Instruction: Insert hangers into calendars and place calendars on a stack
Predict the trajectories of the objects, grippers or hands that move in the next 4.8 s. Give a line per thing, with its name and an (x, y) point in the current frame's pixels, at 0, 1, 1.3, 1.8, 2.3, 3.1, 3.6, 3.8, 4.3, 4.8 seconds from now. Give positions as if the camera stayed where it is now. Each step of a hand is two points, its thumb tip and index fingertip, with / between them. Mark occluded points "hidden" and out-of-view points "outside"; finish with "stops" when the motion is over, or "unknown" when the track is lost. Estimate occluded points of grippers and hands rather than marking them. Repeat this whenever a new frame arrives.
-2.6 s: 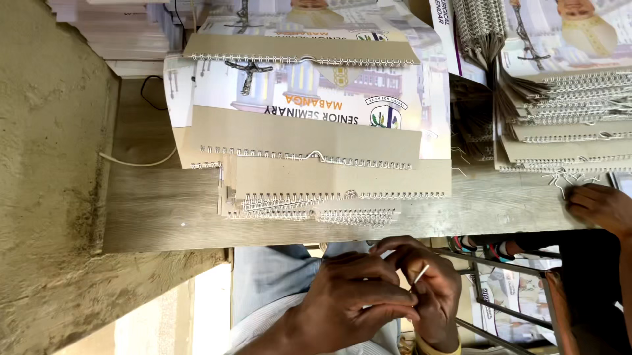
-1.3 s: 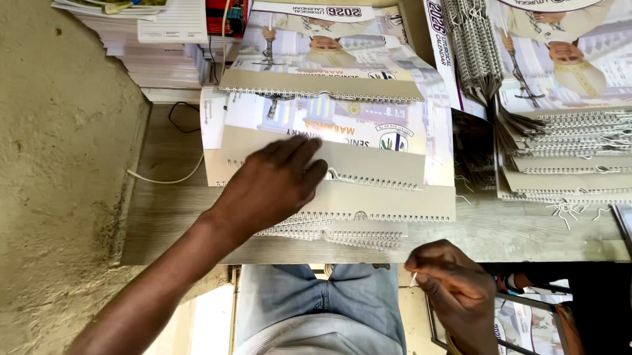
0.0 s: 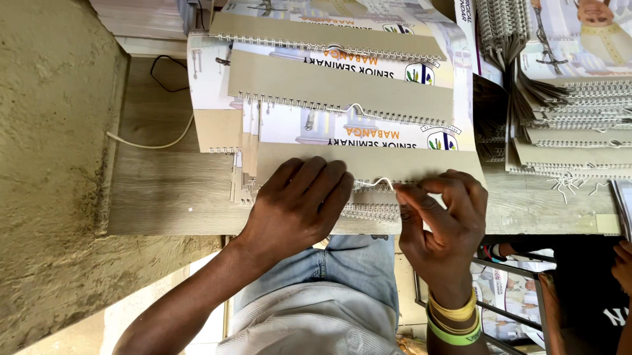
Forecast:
spiral-bound calendar: (360, 143) (356, 137) (355, 135) (356, 130) (363, 135) (365, 125) (378, 105) (367, 114) (352, 120) (358, 126)
white wire hanger: (381, 181) (388, 182) (391, 175) (394, 180) (389, 185) hidden hidden hidden hidden hidden
left hand: (342, 176)/(342, 179) (368, 180)/(362, 192) (373, 163)/(371, 168) (382, 141)/(382, 152) (402, 148)/(398, 164) (392, 151)/(390, 158) (418, 117)/(413, 133) (403, 136)/(399, 144) (384, 133)/(385, 142) (403, 137)/(408, 156)
right hand: (405, 187)/(397, 186) (399, 173)/(394, 176) (405, 165)/(399, 168) (406, 152)/(399, 158) (410, 156)/(405, 159) unknown

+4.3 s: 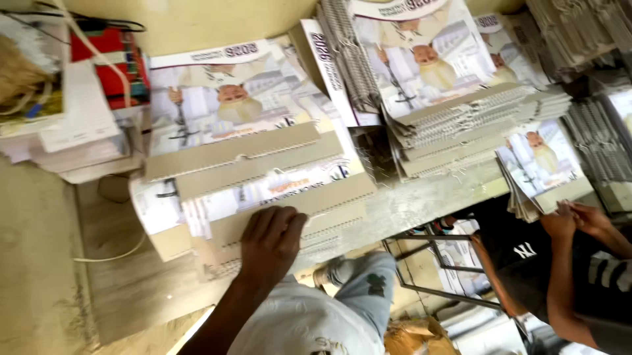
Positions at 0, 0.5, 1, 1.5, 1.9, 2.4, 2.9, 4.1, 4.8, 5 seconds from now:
spiral-bound calendar: (281, 195) (284, 200) (269, 199) (279, 193) (279, 193) (279, 193) (261, 179) (251, 174) stops
spiral-bound calendar: hidden hidden hidden (288, 223) (288, 223) (288, 223) (288, 223) (274, 212) (290, 202) (294, 202)
white wire hanger: hidden hidden hidden (299, 220) (299, 220) (299, 220) (281, 197) (254, 177) stops
white wire hanger: hidden hidden hidden hidden hidden hidden hidden (367, 221) (318, 236) (313, 240)
left hand: (301, 214)/(303, 221) (312, 218)/(319, 229) (301, 220)/(309, 227) (300, 258)/(303, 244) (298, 335)/outside outside (253, 283)/(254, 291) (274, 251)/(279, 242) (267, 246)/(272, 257) (269, 249)/(274, 258)
right hand: (351, 275)/(354, 279) (399, 241)/(397, 244) (411, 220)/(407, 222) (415, 213)/(411, 214) (418, 210)/(413, 209) (411, 218)/(404, 214) (291, 197)/(277, 197) (383, 227)/(380, 211) (335, 231)/(332, 234) (331, 239)/(328, 243)

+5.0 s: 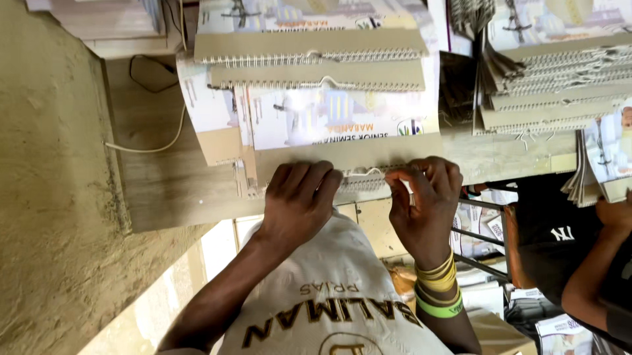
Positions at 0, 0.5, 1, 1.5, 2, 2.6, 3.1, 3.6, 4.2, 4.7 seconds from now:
spiral-bound calendar: (341, 128) (339, 126) (334, 123) (336, 124) (336, 116) (346, 133) (340, 114) (327, 107) (326, 113) (326, 113)
white wire hanger: (373, 172) (336, 176) (374, 173) (377, 169) (381, 165) (384, 169) (369, 142) (337, 131) (333, 144) (333, 144)
left hand: (329, 170)/(332, 182) (314, 165)/(319, 174) (351, 166)/(357, 179) (349, 157)/(359, 165) (364, 144)/(362, 150) (324, 157)/(321, 173) (292, 114)/(303, 136) (313, 182)/(317, 161) (333, 170)/(335, 168) (332, 161)/(334, 172)
right hand: (394, 174)/(391, 178) (360, 168)/(358, 175) (371, 164)/(373, 166) (377, 149)/(376, 160) (378, 149)/(382, 152) (455, 134)/(454, 124) (438, 127)/(439, 136) (460, 162)/(455, 166) (394, 155)/(387, 155) (395, 165)/(389, 168)

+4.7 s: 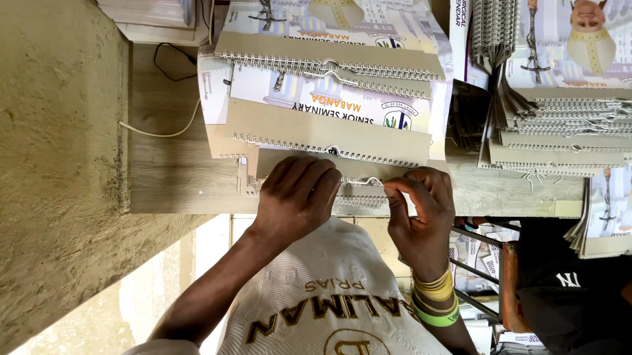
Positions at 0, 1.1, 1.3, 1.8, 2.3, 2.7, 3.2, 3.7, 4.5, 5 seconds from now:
spiral-bound calendar: (331, 118) (331, 118) (331, 118) (331, 118) (331, 118) (331, 118) (363, 70) (348, 62) (327, 76) hidden
spiral-bound calendar: (351, 170) (348, 165) (349, 166) (346, 161) (344, 163) (337, 168) (343, 81) (338, 70) (332, 93) (332, 93)
spiral-bound calendar: hidden hidden hidden hidden hidden hidden (356, 141) (356, 141) (341, 144) (354, 142)
white wire hanger: hidden hidden hidden hidden hidden hidden hidden hidden (368, 183) (385, 174)
left hand: (331, 168)/(332, 179) (358, 171)/(355, 183) (360, 168)/(353, 177) (363, 164)/(357, 175) (367, 172)/(361, 186) (309, 161)/(309, 178) (287, 105)/(319, 94) (309, 70)/(306, 96) (321, 165)/(324, 163) (331, 164)/(332, 170)
right hand: (393, 182)/(387, 185) (381, 174)/(380, 181) (380, 171)/(374, 177) (379, 165)/(373, 171) (380, 166)/(376, 179) (375, 182)/(371, 180) (460, 164)/(453, 145) (444, 154)/(440, 160) (388, 179)/(383, 180) (408, 175)/(404, 181)

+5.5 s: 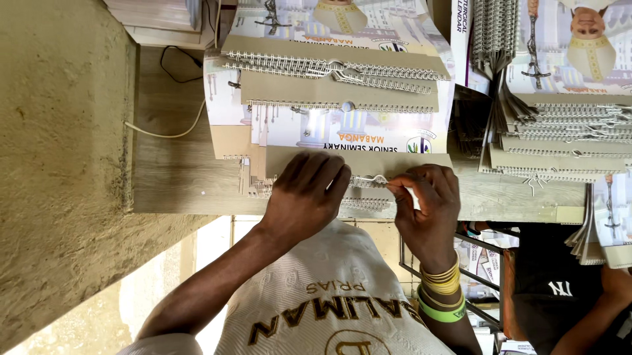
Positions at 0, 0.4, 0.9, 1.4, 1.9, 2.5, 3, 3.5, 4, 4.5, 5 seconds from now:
spiral-bound calendar: (355, 143) (349, 140) (356, 140) (358, 139) (361, 139) (360, 149) (346, 147) (347, 126) (353, 117) (354, 108) (362, 99)
white wire hanger: (376, 178) (352, 169) (378, 179) (381, 172) hidden hidden (354, 172) (362, 150) (366, 131) (362, 102) (377, 83)
left hand: (338, 164)/(341, 172) (311, 158)/(318, 167) (370, 174)/(366, 186) (367, 169)/(371, 172) (383, 168)/(379, 186) (351, 160)/(347, 175) (333, 154)/(331, 166) (319, 136)/(309, 135) (333, 118)/(333, 122) (345, 100)/(351, 95) (332, 84)/(344, 89)
right hand: (393, 178)/(394, 184) (369, 171)/(367, 177) (378, 172)/(384, 176) (385, 165)/(388, 171) (390, 168)/(396, 172) (446, 155)/(445, 148) (458, 191)/(476, 176) (400, 142)/(396, 135) (403, 127)/(400, 119) (376, 100)/(377, 107) (393, 90)/(386, 90)

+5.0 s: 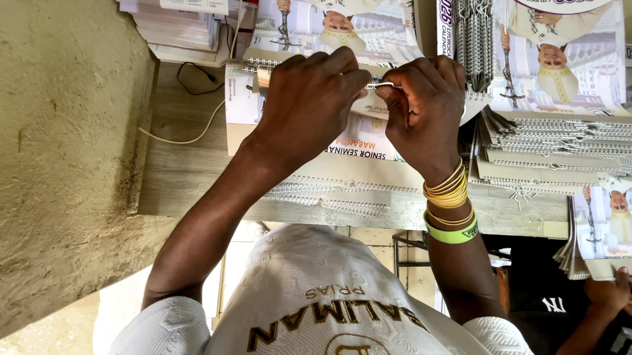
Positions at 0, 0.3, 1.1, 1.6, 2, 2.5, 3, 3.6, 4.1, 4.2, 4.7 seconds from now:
spiral-bound calendar: (367, 101) (365, 98) (361, 95) (360, 97) (359, 96) (378, 95) (413, 78) (348, 152) (344, 145) (350, 143) (359, 136)
white wire hanger: (381, 85) (381, 82) (373, 77) (372, 80) (373, 77) (386, 74) (401, 71) (373, 137) (360, 167) (361, 169) hidden
white wire hanger: hidden hidden hidden hidden hidden hidden hidden hidden (461, 184) (466, 183) (375, 192)
left hand: (343, 84)/(353, 89) (350, 78)/(361, 79) (351, 79)/(361, 75) (334, 81)/(355, 85) (353, 75)/(347, 85) (355, 90)/(369, 102) (398, 60)/(381, 73) (348, 204)/(314, 218) (379, 197)/(365, 170) (377, 205)/(369, 178) (384, 166)/(383, 172)
right hand: (394, 92)/(389, 91) (378, 78)/(383, 85) (372, 76)/(383, 82) (369, 77)/(380, 83) (370, 74)/(377, 80) (388, 102)/(378, 105) (426, 158)/(431, 156) (435, 177)/(434, 178) (466, 198)/(466, 196) (472, 198)/(473, 196) (390, 189)/(387, 192)

